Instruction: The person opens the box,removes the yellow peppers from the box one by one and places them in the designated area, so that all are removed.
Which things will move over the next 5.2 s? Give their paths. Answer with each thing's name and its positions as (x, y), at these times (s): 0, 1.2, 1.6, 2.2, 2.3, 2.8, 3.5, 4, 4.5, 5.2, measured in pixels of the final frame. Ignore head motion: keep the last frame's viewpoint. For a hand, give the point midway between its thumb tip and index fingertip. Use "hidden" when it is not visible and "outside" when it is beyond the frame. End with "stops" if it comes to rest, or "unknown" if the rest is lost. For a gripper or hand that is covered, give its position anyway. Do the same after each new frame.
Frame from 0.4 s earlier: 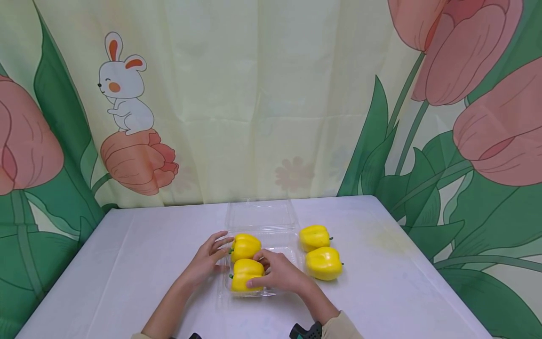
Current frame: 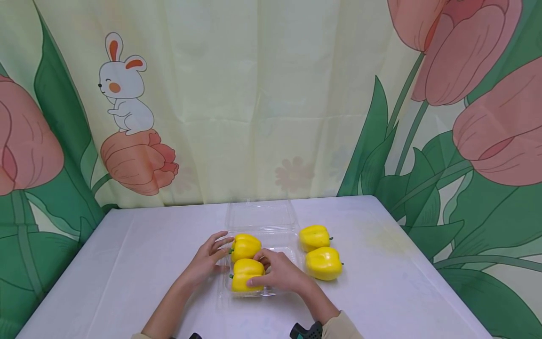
yellow bell pepper: (248, 275) (252, 268) (253, 268) (255, 265) (255, 265) (260, 263) (271, 259) (279, 255) (283, 253) (293, 249)
right hand: (252, 274) (258, 262) (258, 262) (259, 260) (259, 260) (264, 259) (275, 256) (283, 252) (288, 250) (298, 245)

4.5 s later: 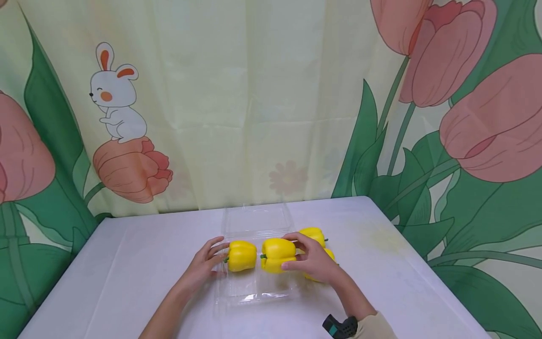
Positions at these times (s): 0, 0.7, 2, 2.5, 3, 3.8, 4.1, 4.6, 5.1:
yellow bell pepper: (278, 255) (287, 251) (299, 243) (309, 240) (318, 235) (329, 230) (331, 227) (334, 225) (336, 225)
right hand: (283, 252) (293, 247) (305, 242) (314, 237) (323, 233) (334, 228) (338, 225) (340, 223) (343, 224)

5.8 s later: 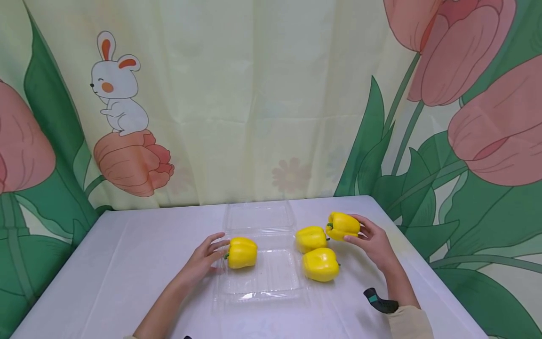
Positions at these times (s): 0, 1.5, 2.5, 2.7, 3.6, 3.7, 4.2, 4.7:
yellow bell pepper: (344, 227) (346, 237) (341, 239) stops
right hand: (350, 225) (352, 234) stops

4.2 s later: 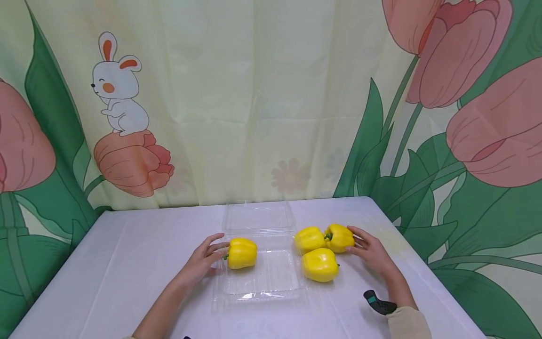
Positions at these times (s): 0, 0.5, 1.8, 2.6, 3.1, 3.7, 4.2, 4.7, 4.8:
right hand: (350, 237) (350, 237) (349, 233) (346, 223) (334, 225) (313, 227) (300, 230) (288, 233) (286, 233)

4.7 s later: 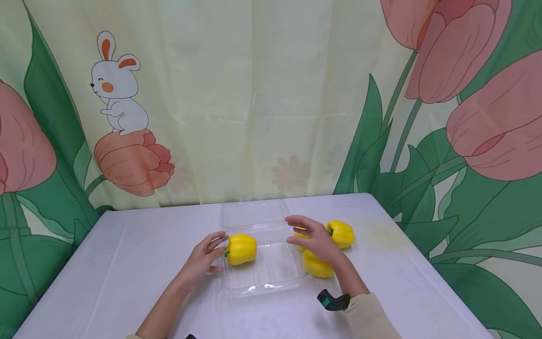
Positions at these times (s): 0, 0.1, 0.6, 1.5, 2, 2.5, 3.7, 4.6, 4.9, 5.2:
right hand: (289, 229) (287, 230) (278, 232) (266, 239) (258, 244) (251, 246) (245, 251) (248, 251) (251, 248) (255, 245)

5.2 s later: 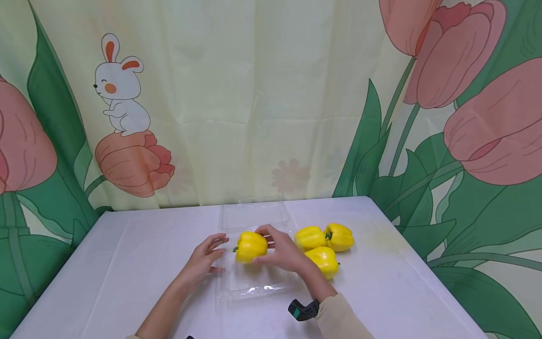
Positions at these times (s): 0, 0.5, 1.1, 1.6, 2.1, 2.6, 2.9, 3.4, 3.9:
yellow bell pepper: (252, 248) (257, 244) (265, 240) (270, 239) (274, 240) (281, 241) (282, 242) stops
right hand: (255, 247) (261, 243) (269, 239) (275, 239) (281, 240) (286, 241) (289, 243) (291, 244) (295, 243)

